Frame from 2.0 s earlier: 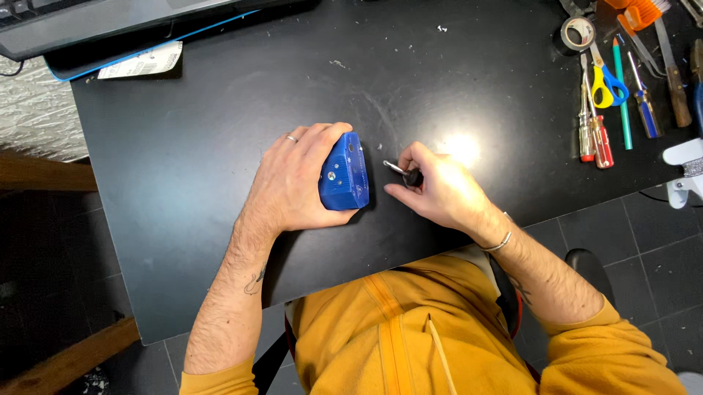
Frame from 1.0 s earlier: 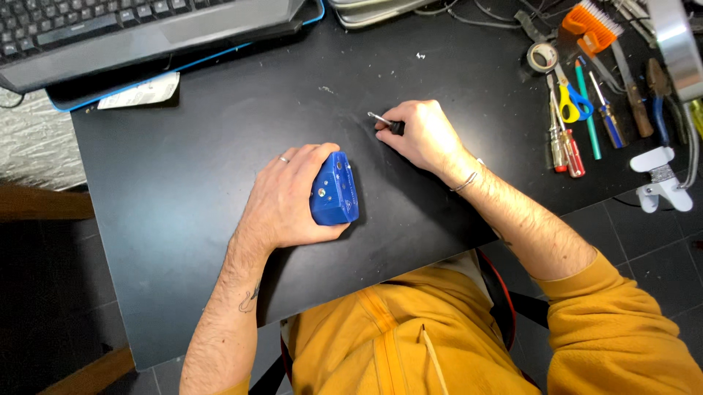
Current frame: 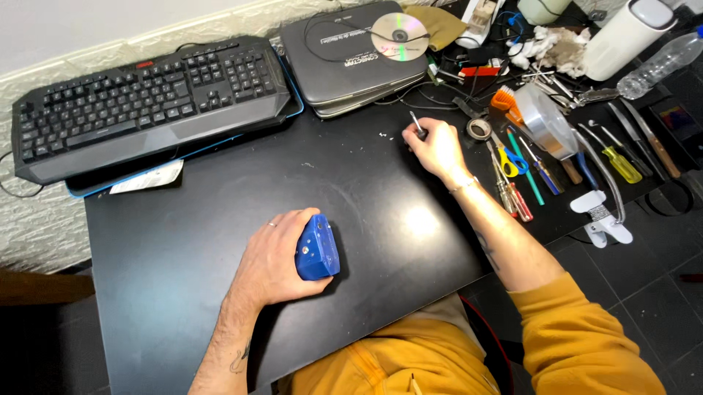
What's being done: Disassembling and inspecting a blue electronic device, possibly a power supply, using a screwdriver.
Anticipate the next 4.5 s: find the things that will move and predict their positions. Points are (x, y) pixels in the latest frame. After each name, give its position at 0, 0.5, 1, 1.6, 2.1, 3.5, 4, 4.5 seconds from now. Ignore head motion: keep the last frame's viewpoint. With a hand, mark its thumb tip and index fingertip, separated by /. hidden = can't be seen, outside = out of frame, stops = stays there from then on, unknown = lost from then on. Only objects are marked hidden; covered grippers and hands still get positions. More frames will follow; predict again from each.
stubby red and black screwdriver: (421, 132) (382, 233) (361, 233) (356, 229) (352, 227) (362, 240) (375, 235) (365, 237)
left hand: (328, 286)/(319, 214) (322, 288)/(319, 213) (322, 287)/(319, 214) (324, 288)/(320, 214) (323, 287)/(319, 216) (325, 292)/(326, 221) (325, 292)/(331, 221) (325, 290)/(330, 225)
right hand: (405, 136)/(405, 137) (378, 240)/(371, 226) (354, 241)/(349, 228) (352, 236)/(344, 226) (344, 234)/(342, 228) (351, 254)/(347, 238) (374, 243)/(357, 231) (359, 243)/(349, 238)

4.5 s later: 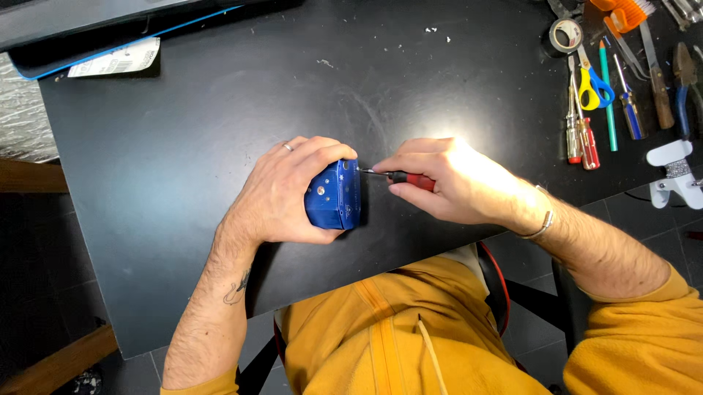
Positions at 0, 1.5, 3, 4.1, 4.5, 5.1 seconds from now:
blue metal electronic device: (332, 194) (334, 196) (334, 199) (339, 206) stops
blue end plate: (349, 194) (354, 195) (355, 199) (358, 206) stops
left hand: (342, 234)/(356, 155) (345, 233)/(364, 155) (346, 236)/(361, 157) (342, 242)/(367, 168) stops
right hand: (392, 184)/(379, 175) (396, 185)/(387, 179) (391, 186)/(388, 182) (389, 193)/(386, 180) (396, 199)/(377, 176) (394, 197)/(381, 185)

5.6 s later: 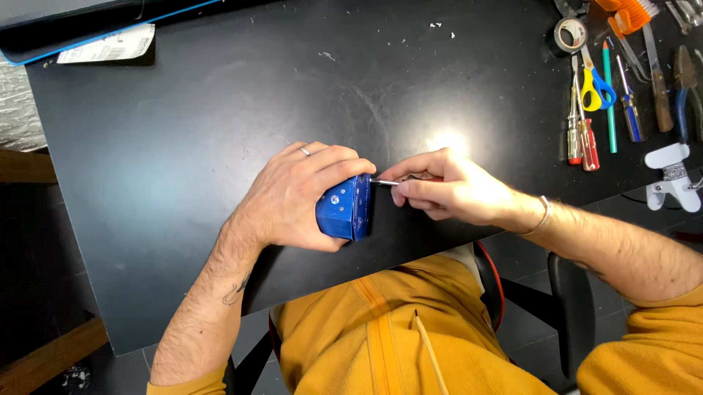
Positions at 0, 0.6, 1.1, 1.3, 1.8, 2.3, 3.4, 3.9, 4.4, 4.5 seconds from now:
blue metal electronic device: (343, 206) (343, 206) (343, 203) (344, 207) (341, 202) (343, 203) (340, 197) (341, 191) stops
stubby red and black screwdriver: (409, 185) (409, 192) (406, 184) (407, 189) (408, 182) (410, 184) (412, 172) (401, 160) stops
blue end plate: (361, 206) (363, 206) (363, 203) (364, 207) (363, 202) (364, 202) (360, 196) (359, 189) stops
left hand: (345, 242)/(373, 170) (347, 242)/(375, 170) (347, 241)/(373, 168) (347, 244)/(375, 170) (348, 243)/(374, 165) (348, 243)/(374, 165) (350, 237)/(369, 153) (353, 233)/(366, 147) stops
right hand: (403, 191)/(383, 186) (397, 199)/(384, 183) (401, 192)/(383, 184) (400, 188)/(388, 182) (403, 193)/(397, 187) (397, 191)/(397, 177) (401, 183)/(399, 156) (372, 167)/(373, 160) (376, 160)/(369, 157) (376, 160)/(370, 156)

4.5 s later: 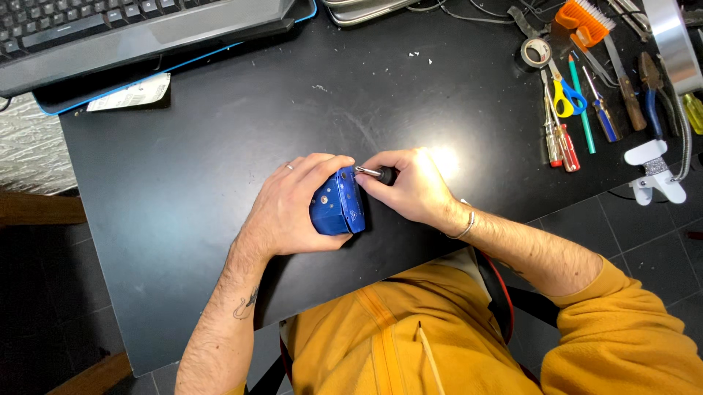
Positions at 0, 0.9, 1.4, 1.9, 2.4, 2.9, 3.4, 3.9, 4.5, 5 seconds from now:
stubby red and black screwdriver: (384, 174) (459, 42) (430, 103) (384, 184) (395, 179) (405, 175) (424, 178) (409, 204) (423, 192) (435, 196)
blue end plate: (351, 200) (356, 201) (352, 195) (351, 187) (357, 177) (375, 170) (386, 171) (392, 172) (388, 173) (405, 173)
tiny silver screw: (356, 174) (408, 91) (435, 47) stops
left hand: (348, 240)/(354, 162) (350, 243)/(357, 165) (347, 238)/(352, 158) (348, 232)/(348, 155) (352, 229)/(336, 136) (352, 228)/(334, 135) (352, 228)/(331, 135) (357, 231)/(336, 137) (359, 231)/(334, 137) (361, 236)/(336, 138)
right hand: (366, 175)/(360, 172) (440, 46)/(441, 40) (399, 109)/(399, 120) (352, 203)/(360, 168) (366, 193)/(362, 160) (383, 177)/(372, 161) (396, 183)/(383, 151) (393, 195)/(383, 168) (408, 189)/(400, 152) (429, 170)/(407, 153)

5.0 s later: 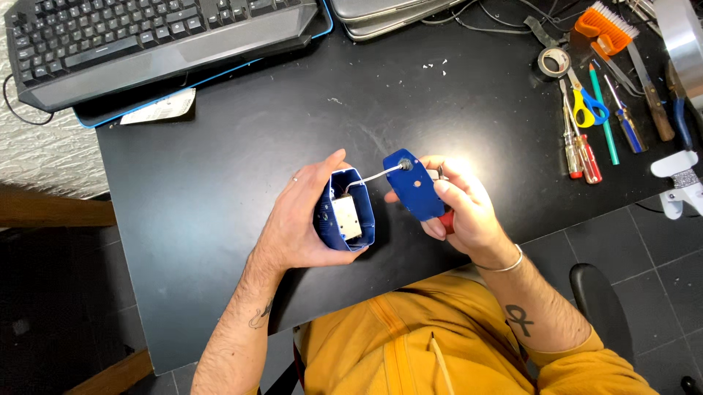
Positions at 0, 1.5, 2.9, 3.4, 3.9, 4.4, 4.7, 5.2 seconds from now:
blue metal electronic device: (344, 211) (288, 147) (287, 132) (286, 135) (294, 145) (286, 167) (265, 194) (259, 201)
stubby red and black screwdriver: (444, 208) hidden (379, 144) (388, 137) (389, 138) (391, 139) (396, 143) (396, 142)
blue end plate: (414, 185) (364, 152) (364, 136) (363, 126) (362, 124) (335, 140) (310, 180) (309, 201)
left hand: (369, 248)/(345, 153) (297, 185)/(327, 123) (310, 173)/(323, 99) (316, 165)/(319, 110) (314, 186)/(330, 112) (311, 202)/(275, 117) (307, 223)/(244, 156) (307, 220)/(242, 179)
right hand: (438, 183)/(417, 166) (368, 150)/(364, 136) (366, 140)/(372, 130) (371, 135)/(377, 123) (372, 136)/(378, 125) (369, 139)/(372, 124) (377, 143)/(379, 140) (378, 146)/(378, 138)

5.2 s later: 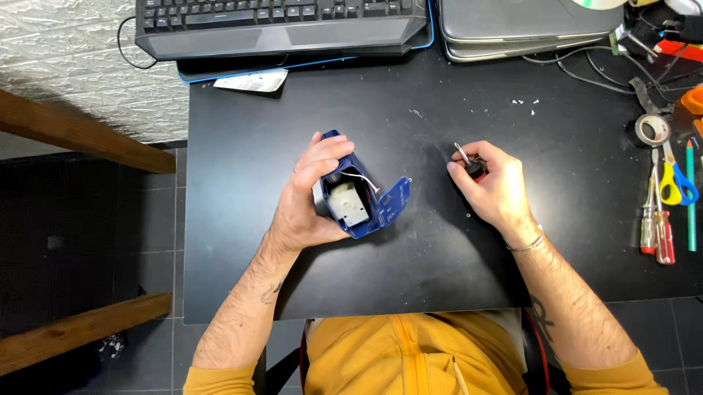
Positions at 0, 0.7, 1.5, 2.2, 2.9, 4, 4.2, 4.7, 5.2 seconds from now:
blue metal electronic device: (346, 189) (325, 167) (277, 153) (269, 152) (279, 155) (278, 154) (281, 156) (282, 154) (284, 151)
stubby red and black screwdriver: (473, 167) (472, 169) (469, 169) (472, 179) (494, 228) (449, 146) (443, 173) (441, 150) (457, 121)
blue end plate: (393, 202) (357, 162) hidden hidden hidden hidden hidden hidden hidden
tiny metal nut: (468, 215) (468, 215) (468, 215) (465, 217) (463, 218) (411, 133) stops
tiny metal nut: (410, 180) (410, 180) (410, 180) (410, 180) (410, 180) (410, 180) (410, 180) (417, 146) (413, 123)
left hand: (382, 219)/(340, 165) (363, 204)/(300, 131) (223, 144)/(263, 107) (210, 138)/(268, 118) (231, 140)/(289, 121) (227, 139)/(289, 118) (231, 140)/(292, 121) (228, 137)/(289, 121) (225, 137)/(289, 121)
right hand: (454, 165)/(456, 158) (452, 169)/(455, 160) (451, 169)/(453, 160) (451, 182)/(455, 174) (467, 224)/(471, 212) (421, 149)/(422, 141) (413, 176)/(417, 168) (421, 152)/(423, 147) (434, 116)/(434, 113)

